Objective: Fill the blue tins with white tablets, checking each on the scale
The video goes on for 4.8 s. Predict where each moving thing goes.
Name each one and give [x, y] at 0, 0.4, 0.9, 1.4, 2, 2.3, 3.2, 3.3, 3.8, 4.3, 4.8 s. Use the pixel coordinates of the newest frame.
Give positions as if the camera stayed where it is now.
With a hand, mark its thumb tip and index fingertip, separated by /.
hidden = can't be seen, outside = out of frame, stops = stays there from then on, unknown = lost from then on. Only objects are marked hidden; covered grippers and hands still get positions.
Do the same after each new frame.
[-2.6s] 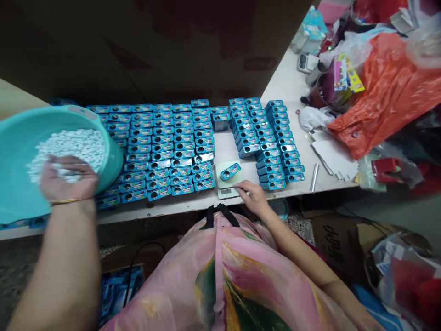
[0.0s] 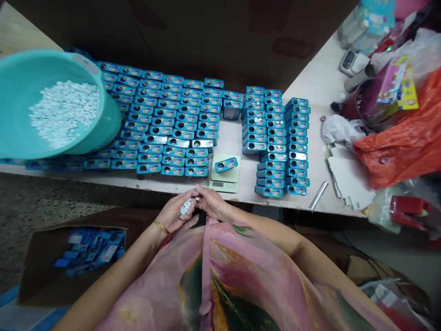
blue tin: [226, 165] [226, 165] [226, 165] [226, 165] [226, 165] [224, 167] [222, 166] [220, 162] [225, 117] [228, 111] [228, 111]
handful of white tablets: [187, 207] [181, 199] [193, 196] [190, 204] [186, 196] [182, 197] [177, 187] [172, 188] [170, 180] [191, 150] [198, 148]
left hand: [191, 195]/[197, 193] [185, 190]/[189, 189] [193, 183]/[198, 184] [192, 191]/[196, 191] [186, 183]/[189, 184] [182, 185]/[185, 186] [178, 176]/[181, 176] [173, 177]/[176, 176] [170, 170]/[172, 168] [189, 138]/[193, 137] [197, 137]/[200, 136]
right hand: [197, 184]/[190, 192] [220, 178]/[210, 175] [208, 178]/[198, 186] [201, 185]/[195, 194] [225, 172]/[211, 167] [231, 164]/[223, 158] [225, 169]/[218, 159] [225, 160]/[219, 152] [229, 120]/[225, 111] [204, 142]/[198, 146] [203, 144]/[204, 143]

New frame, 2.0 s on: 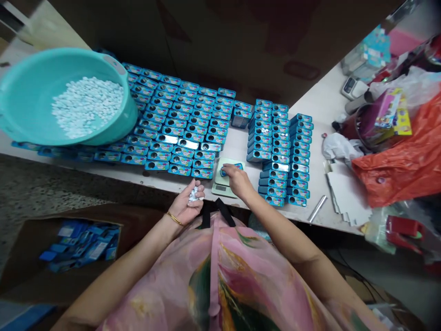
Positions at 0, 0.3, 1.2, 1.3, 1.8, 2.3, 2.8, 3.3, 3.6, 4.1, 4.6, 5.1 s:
blue tin: [232, 168] [230, 171] [228, 170] [227, 166] [235, 124] [239, 120] stops
blue tin: [260, 154] [260, 154] [260, 154] [260, 154] [260, 154] [260, 154] [260, 154] [260, 154] [260, 154] [254, 158] [228, 171] [233, 173]
handful of white tablets: [194, 194] [190, 195] [185, 185] [180, 186] [179, 178] [203, 152] [209, 150] [194, 148] [176, 172] [180, 191] [196, 193] [186, 207]
left hand: [195, 182]/[198, 183] [191, 184]/[194, 185] [187, 175]/[190, 175] [182, 175]/[186, 174] [180, 168]/[183, 166] [202, 140]/[206, 140] [209, 140]/[212, 139] [194, 137]/[196, 136] [179, 162]/[180, 162] [183, 181]/[184, 182] [196, 184]/[202, 180] [191, 195]/[199, 191]
right hand: [232, 176]/[219, 170] [239, 168]/[232, 162] [231, 173]/[226, 163] [232, 164]/[227, 157] [239, 127]/[236, 119] [217, 145]/[210, 148] [216, 147]/[216, 146] [237, 115]/[234, 112] [256, 144]/[253, 141] [259, 159]/[256, 159] [230, 177]/[228, 175] [196, 204]/[192, 203]

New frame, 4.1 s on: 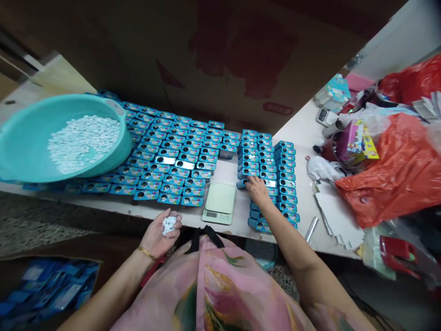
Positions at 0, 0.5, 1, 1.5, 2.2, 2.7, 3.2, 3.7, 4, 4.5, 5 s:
blue tin: [244, 184] [216, 203] [223, 203] stops
handful of white tablets: [169, 224] [186, 224] [175, 240] [188, 225] [181, 223] [158, 238] [160, 242] [165, 244] [167, 245] [176, 233] [177, 233]
left hand: [173, 213]/[174, 214] [186, 215]/[192, 210] [181, 227]/[190, 221] [191, 215]/[194, 212] [183, 214]/[189, 209] [159, 227]/[163, 220] [161, 232]/[166, 224] [167, 234]/[171, 227] [169, 234]/[174, 226] [178, 223]/[183, 219] [180, 222]/[185, 220]
right hand: [249, 185]/[247, 185] [220, 205]/[219, 203] [184, 238]/[181, 236] [198, 222]/[194, 219] [228, 192]/[223, 189] [219, 180]/[212, 182] [219, 183]/[214, 186] [214, 182]/[214, 185] [221, 179]/[221, 181] [231, 205]/[230, 204] [224, 206]/[223, 204]

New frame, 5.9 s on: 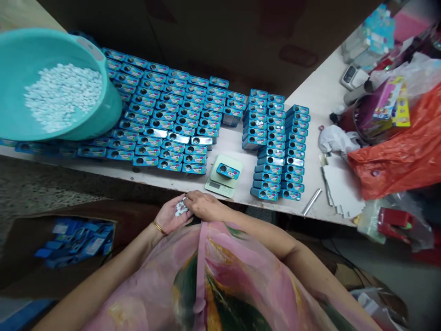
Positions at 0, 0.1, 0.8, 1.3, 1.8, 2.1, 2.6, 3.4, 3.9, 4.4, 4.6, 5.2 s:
blue tin: [228, 171] [228, 171] [228, 171] [228, 171] [228, 171] [228, 171] [228, 171] [226, 172] [223, 171] [229, 122] stops
blue tin: [256, 141] [256, 141] [256, 141] [256, 141] [256, 141] [256, 141] [256, 141] [256, 141] [256, 141] [256, 141] [256, 141] [248, 144]
handful of white tablets: [181, 208] [181, 207] [187, 195] [176, 198] [179, 201] [190, 197] [177, 204] [165, 193] [161, 192] [153, 193] [155, 198] [163, 193]
left hand: [186, 197]/[190, 195] [186, 196]/[190, 194] [191, 186]/[197, 183] [180, 189]/[183, 188] [182, 190]/[187, 189] [194, 187]/[197, 188] [184, 192]/[185, 195] [170, 183]/[172, 184] [165, 182]/[167, 182] [158, 183]/[159, 182] [159, 189]/[160, 188] [169, 184]/[170, 183]
right hand: [193, 206]/[188, 206] [192, 205]/[186, 204] [225, 173]/[220, 169] [238, 185]/[235, 184] [228, 181]/[225, 180] [224, 188]/[220, 186] [224, 183]/[220, 178] [229, 179]/[233, 162] [223, 179]/[223, 163] [230, 128]/[227, 117] [230, 125]/[227, 116] [252, 147]/[251, 147]

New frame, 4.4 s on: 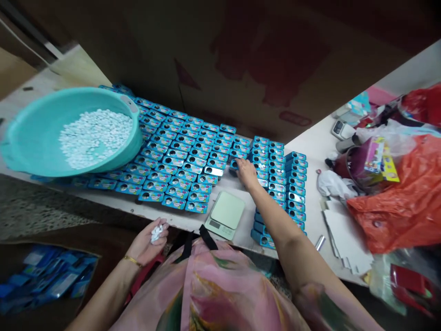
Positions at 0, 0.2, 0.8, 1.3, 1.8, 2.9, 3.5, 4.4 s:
blue tin: [261, 183] [261, 183] [253, 186] [231, 212] [233, 212] [223, 210] [230, 206] [235, 216]
handful of white tablets: [156, 234] [158, 239] [167, 234] [185, 241] [176, 246] hidden [215, 206] [190, 235]
left hand: [163, 222]/[165, 222] [162, 228]/[164, 227] [174, 224]/[175, 224] [189, 231]/[195, 228] [180, 235]/[185, 232] unknown
right hand: [238, 170]/[236, 160] [238, 167]/[235, 159] [258, 190]/[256, 189] [220, 227]/[215, 221] [241, 225]/[244, 213] [216, 230]/[204, 224] [232, 217]/[221, 210] [236, 229]/[239, 214]

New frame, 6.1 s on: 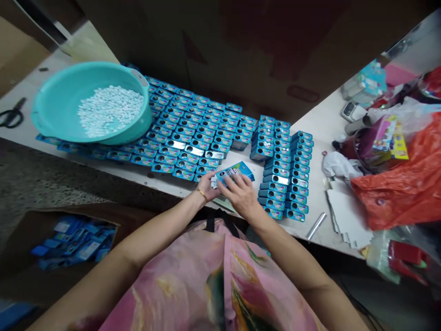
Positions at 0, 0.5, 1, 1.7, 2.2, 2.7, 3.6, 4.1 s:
blue tin: [235, 174] [238, 172] [240, 175] [235, 184] stops
handful of white tablets: [214, 182] [217, 180] [220, 179] [192, 190] [185, 216] [189, 209] [196, 195] [193, 205]
right hand: [228, 190]/[219, 182] [230, 187]/[219, 180] [240, 186]/[232, 176] [237, 193]/[240, 181] [194, 214]/[192, 216] [202, 213]/[199, 213] [231, 184]/[228, 183] [241, 206]/[239, 202]

